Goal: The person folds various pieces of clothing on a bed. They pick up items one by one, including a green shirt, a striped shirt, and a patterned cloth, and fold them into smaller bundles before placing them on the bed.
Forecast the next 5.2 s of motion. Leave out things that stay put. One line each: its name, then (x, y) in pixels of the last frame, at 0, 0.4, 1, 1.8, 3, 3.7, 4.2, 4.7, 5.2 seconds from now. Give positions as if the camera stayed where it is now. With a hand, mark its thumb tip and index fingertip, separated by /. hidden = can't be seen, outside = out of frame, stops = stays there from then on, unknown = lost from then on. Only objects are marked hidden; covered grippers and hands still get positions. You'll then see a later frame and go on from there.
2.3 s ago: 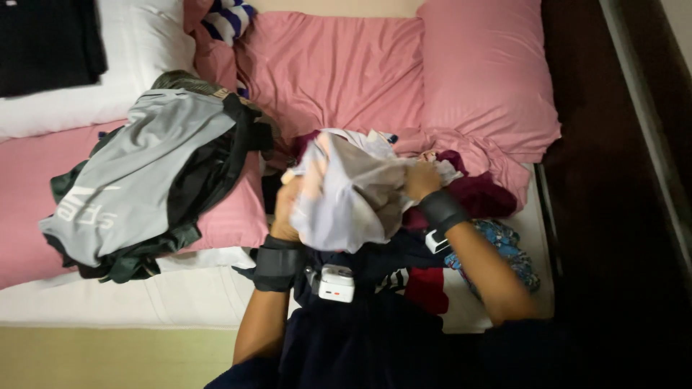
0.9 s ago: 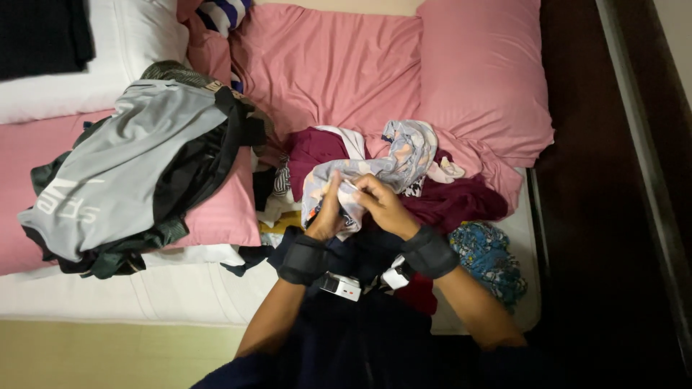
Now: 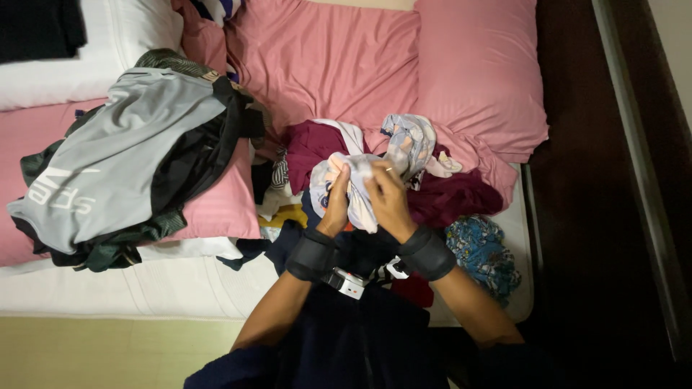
navy garment with orange floral print and pale inside: (362, 182) (362, 182) (362, 187) (358, 186) (348, 181) (344, 182) (359, 186) (361, 159) (371, 194)
left hand: (344, 170)/(364, 168) (329, 162)/(361, 166) (333, 167)/(367, 176) (338, 166)/(364, 164) (333, 172)/(360, 173) (306, 160)/(346, 150) (348, 177)/(367, 178) (348, 149)/(371, 155) (342, 194)/(348, 192)
right hand: (368, 177)/(367, 170) (358, 197)/(355, 202) (347, 200)/(343, 200) (367, 167)/(367, 167) (349, 196)/(350, 191) (354, 200)/(352, 200) (364, 202)/(358, 181) (362, 203)/(371, 176) (416, 174)/(418, 163)

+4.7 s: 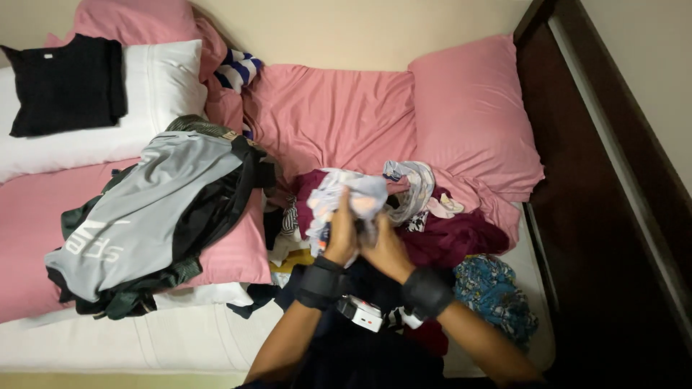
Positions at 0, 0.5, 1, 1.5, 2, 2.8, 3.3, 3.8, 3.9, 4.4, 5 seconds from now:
navy garment with orange floral print and pale inside: (357, 200) (369, 232) (329, 231) (356, 235) (370, 245) (354, 222) (344, 233) (349, 231) (351, 226) (346, 225) (352, 237)
left hand: (345, 191)/(366, 196) (340, 233)/(347, 231) (234, 226)/(240, 225) (343, 242)/(340, 238) (363, 245)/(364, 242) (252, 200)/(251, 199) (355, 226)/(359, 217) (362, 229)/(364, 219) (359, 231)/(365, 225) (335, 206)/(355, 209) (321, 208)/(354, 218)
right hand: (360, 242)/(368, 215) (411, 212)/(413, 201) (437, 208)/(438, 207) (386, 255)/(390, 270) (383, 262)/(378, 271) (438, 202)/(424, 201) (342, 257)/(329, 232) (372, 221)/(365, 214) (378, 212)/(369, 213) (357, 224)/(357, 204) (354, 240)/(343, 228)

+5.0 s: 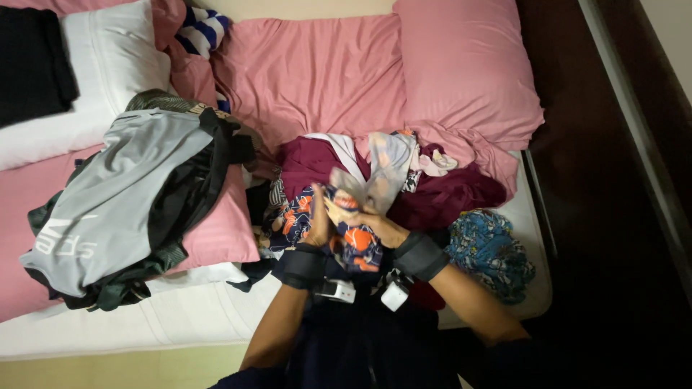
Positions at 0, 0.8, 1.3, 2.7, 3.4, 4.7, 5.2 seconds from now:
navy garment with orange floral print and pale inside: (348, 214) (342, 206) (329, 205) (333, 211) (338, 203) (362, 202) (370, 210)
left hand: (314, 186)/(350, 193) (349, 200)/(355, 195) (350, 207)/(358, 205) (353, 212)/(357, 202) (353, 215)/(358, 220) (226, 193)/(223, 191) (312, 212)/(317, 205)
right hand: (349, 220)/(338, 206) (361, 199)/(348, 188) (351, 213)/(351, 193) (367, 188)/(354, 184) (373, 201)/(363, 197) (499, 166)/(498, 164) (372, 229)/(376, 187)

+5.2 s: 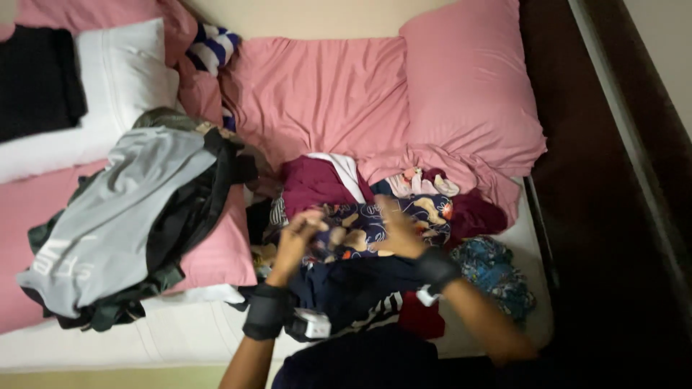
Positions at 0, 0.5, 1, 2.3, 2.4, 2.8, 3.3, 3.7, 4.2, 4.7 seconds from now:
navy garment with orange floral print and pale inside: (373, 225) (349, 215) (473, 198) (450, 242) stops
light pink patterned garment: (422, 184) (422, 184) (422, 184) (399, 190) (399, 191) (417, 139) (389, 189) (342, 200) (344, 222) (367, 139)
left hand: (314, 222)/(318, 215) (239, 228)/(244, 223) (335, 238)/(336, 241) (381, 243)/(379, 236) (384, 259)/(379, 253) (379, 206)/(376, 198) (395, 179)/(399, 177) (343, 204)/(348, 201) (340, 228)/(346, 237) (310, 206)/(322, 213)
right hand: (372, 241)/(379, 200) (374, 235)/(372, 220) (509, 212)/(509, 212) (407, 218)/(406, 233) (387, 220)/(388, 231) (460, 126)/(449, 119) (419, 181)/(407, 175) (346, 239)/(343, 240) (368, 203)/(372, 183) (402, 108)/(397, 105)

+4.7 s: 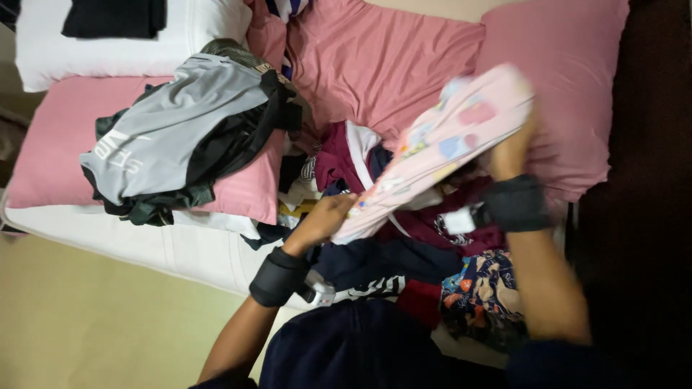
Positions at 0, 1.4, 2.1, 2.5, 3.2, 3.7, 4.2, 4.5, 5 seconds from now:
light pink patterned garment: (438, 146) (382, 193) (368, 197) (383, 201) (389, 200) (385, 195) (387, 203) (374, 208) (382, 205)
left hand: (353, 195)/(362, 204) (358, 190)/(367, 193) (324, 256)/(331, 243) (342, 241)/(346, 220) (386, 215)/(396, 188) (390, 207)/(402, 179) (370, 202)/(382, 179) (375, 205)/(386, 182) (377, 202)/(386, 184)
right hand: (473, 116)/(469, 112) (395, 222)/(383, 215) (402, 239)/(402, 227) (404, 203)/(402, 192) (405, 205)/(417, 180) (389, 210)/(385, 200) (410, 203)/(415, 183) (426, 186)/(426, 184) (401, 204)/(403, 190)

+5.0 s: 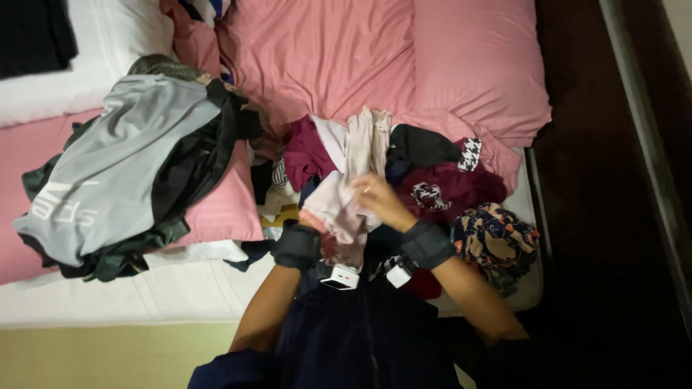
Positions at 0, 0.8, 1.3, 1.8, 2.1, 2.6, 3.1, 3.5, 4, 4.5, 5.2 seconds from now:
light pink patterned garment: (346, 200) (347, 196) (346, 195) (354, 196) (344, 197) (353, 192) (344, 188) (352, 201) (359, 197) (359, 192) (367, 199)
left hand: (339, 198)/(343, 179) (347, 196)/(354, 196) (327, 168)/(340, 169) (349, 175)/(356, 182) (334, 170)/(352, 167) (334, 173)/(359, 168) (350, 179)/(365, 178) (356, 182)/(369, 184) (354, 189)/(370, 184) (344, 184)/(359, 175) (362, 185)/(376, 181)
right hand: (361, 193)/(359, 180) (356, 202)/(351, 194) (355, 232)/(355, 226) (364, 179)/(360, 170) (351, 201)/(343, 191) (359, 185)/(355, 169) (358, 183)/(359, 173) (371, 179)/(370, 179) (377, 171)/(370, 171) (358, 192)/(353, 189) (381, 180)/(380, 175)

